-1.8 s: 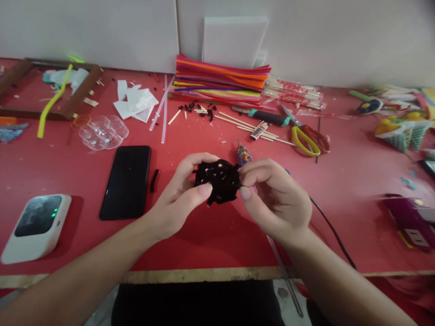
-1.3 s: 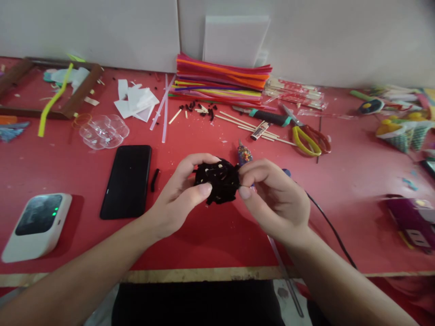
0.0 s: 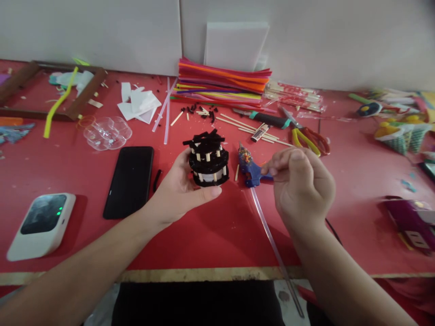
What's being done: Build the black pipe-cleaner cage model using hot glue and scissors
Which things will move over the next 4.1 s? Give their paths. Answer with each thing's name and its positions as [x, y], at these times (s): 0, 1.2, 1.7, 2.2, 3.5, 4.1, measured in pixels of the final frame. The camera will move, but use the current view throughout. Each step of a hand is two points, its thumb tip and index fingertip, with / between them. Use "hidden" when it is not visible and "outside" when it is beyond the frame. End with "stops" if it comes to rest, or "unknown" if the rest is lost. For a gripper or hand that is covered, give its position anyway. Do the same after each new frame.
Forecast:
black pipe-cleaner cage model: [208, 160] [201, 163] [200, 162] [207, 166] [194, 155] [195, 156]
left hand: [224, 190]/[207, 152] [229, 200]/[197, 158] [231, 197]/[193, 149] [231, 201]/[197, 148] [213, 172]/[193, 150] [214, 170]/[196, 155]
right hand: [290, 148]/[280, 171] [228, 206]/[235, 204] [224, 191]/[222, 194] [226, 187]/[229, 201] [227, 191]/[220, 187] [237, 178]/[232, 167]

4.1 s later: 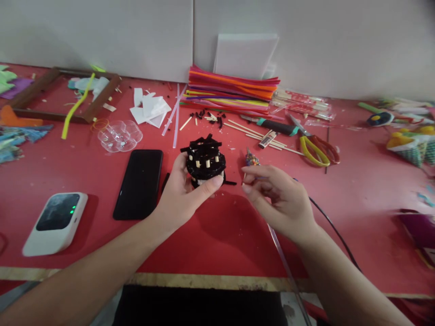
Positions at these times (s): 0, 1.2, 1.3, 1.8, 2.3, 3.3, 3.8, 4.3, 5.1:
black pipe-cleaner cage model: [205, 161] [218, 178] [217, 177] [213, 168] [215, 169] [217, 166] [215, 164] [211, 161] [217, 169]
blue hot glue gun: [253, 162] [253, 162] [253, 162] [261, 178] [260, 178] [260, 178] [260, 178] [297, 156] [288, 193]
left hand: [224, 176]/[205, 160] [228, 200]/[218, 156] [229, 198]/[216, 155] [225, 185]/[210, 156] [224, 181]/[207, 161] [228, 183]/[207, 158] [215, 170]/[205, 153] [223, 182]/[204, 146] [227, 186]/[214, 149]
right hand: [246, 185]/[241, 174] [280, 177]/[273, 150] [283, 177]/[273, 144] [279, 181]/[272, 171] [276, 186]/[262, 172] [274, 186]/[262, 172] [274, 186]/[264, 172] [276, 167]/[281, 160] [273, 202]/[269, 196]

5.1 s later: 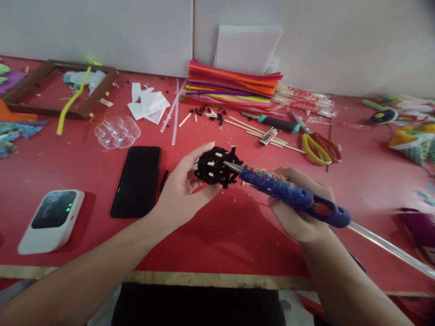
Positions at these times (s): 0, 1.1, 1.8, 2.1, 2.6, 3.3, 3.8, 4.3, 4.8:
black pipe-cleaner cage model: [217, 167] [213, 164] [210, 160] [209, 159] [207, 157] [188, 142] [185, 141] [198, 152] [210, 164]
blue hot glue gun: [289, 192] [293, 193] [293, 193] [294, 193] [292, 193] [269, 174] [262, 171] [260, 188] [260, 188]
short black pipe-cleaner piece: hidden hidden hidden hidden hidden [211, 174] [211, 174] [240, 158] [227, 164]
left hand: [227, 184]/[214, 147] [221, 182]/[209, 144] [218, 178]/[206, 142] [220, 177]/[202, 139] [218, 175]/[198, 136] [201, 162]/[173, 126] [199, 156]/[173, 126] [215, 175]/[189, 142] [223, 184]/[202, 152]
right hand: [274, 201]/[269, 195] [278, 201]/[276, 197] [277, 202]/[277, 199] [277, 201]/[277, 199] [277, 199]/[281, 200] [268, 186]/[264, 171] [257, 170]/[249, 167] [254, 165]/[248, 170] [241, 167]/[234, 169]

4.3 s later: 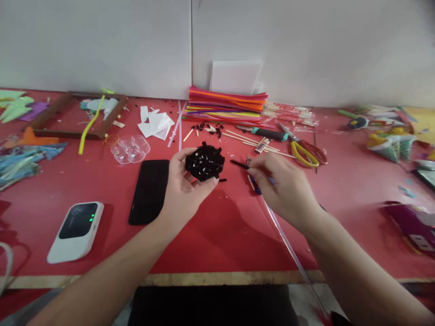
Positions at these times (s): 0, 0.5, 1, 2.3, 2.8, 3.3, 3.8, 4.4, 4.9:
black pipe-cleaner cage model: [205, 162] [215, 171] [217, 173] [232, 187] [234, 188] stops
short black pipe-cleaner piece: [240, 165] [231, 170] hidden hidden hidden hidden hidden hidden hidden
left hand: [220, 180]/[197, 154] [227, 188]/[207, 162] [229, 189]/[211, 162] [239, 207]/[235, 169] [239, 209]/[236, 171] stops
right hand: [252, 171]/[247, 175] [242, 172]/[237, 174] [240, 178]/[235, 180] [239, 226]/[229, 179] [236, 217]/[230, 175] [239, 219]/[234, 179] [247, 197]/[241, 191] [245, 192]/[246, 191] [245, 192]/[241, 178]

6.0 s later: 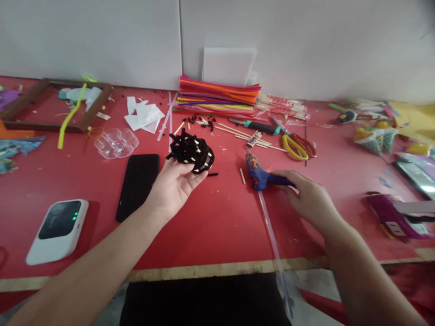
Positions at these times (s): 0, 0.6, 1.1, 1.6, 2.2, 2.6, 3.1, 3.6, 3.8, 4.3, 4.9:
black pipe-cleaner cage model: [191, 152] [144, 127] [160, 132] [204, 153] [202, 168] [206, 173] [209, 184] [212, 187] [211, 186] [214, 188] [215, 185]
blue hot glue gun: [260, 176] [300, 184] stops
yellow and red handled scissors: [292, 141] [292, 141] [292, 141] [293, 139] [320, 159] [297, 213] [280, 221] [274, 222] [274, 220] [274, 219] [274, 213]
short black pipe-cleaner piece: hidden [208, 175] [206, 156] [219, 149] stops
left hand: [196, 163]/[190, 144] [165, 144]/[144, 137] [177, 146]/[155, 136] [184, 155]/[191, 152] [193, 156]/[196, 155] [200, 164]/[202, 159] [214, 183]/[213, 167] [219, 189]/[216, 169] [220, 188]/[216, 169] [224, 190]/[217, 172] [224, 183]/[218, 172]
right hand: [285, 185]/[271, 174] [300, 169]/[289, 158] [215, 158]/[207, 159] [291, 136]/[299, 143] [308, 167]/[323, 175] [278, 217]/[295, 226] [267, 233]/[284, 226] [266, 230]/[281, 223] [265, 228]/[279, 221] [279, 218]/[285, 223] [278, 220]/[283, 220]

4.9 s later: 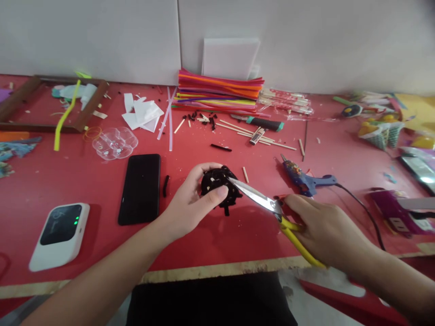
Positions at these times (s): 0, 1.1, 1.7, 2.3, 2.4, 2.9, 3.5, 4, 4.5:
black pipe-cleaner cage model: [220, 187] [219, 180] [221, 182] [223, 185] [223, 185] [217, 180] [214, 174] [221, 183] [213, 173]
yellow and red handled scissors: [279, 213] [273, 215] [274, 211] [277, 211] [276, 210] [280, 205] [264, 216] [274, 223] [281, 205]
left hand: [229, 186]/[222, 173] [223, 178]/[208, 175] [230, 187]/[208, 168] [233, 190]/[215, 169] [232, 189]/[216, 170] [218, 177]/[209, 166] [214, 170]/[206, 160] [223, 187]/[215, 164] [212, 177]/[209, 159]
right hand: [283, 219]/[289, 220] [270, 221]/[284, 227] [279, 214]/[286, 215] [277, 214]/[289, 217] [279, 216]/[290, 218] [277, 213]/[285, 213] [259, 225]/[275, 229] [275, 227]/[279, 227] [272, 210]/[293, 219]

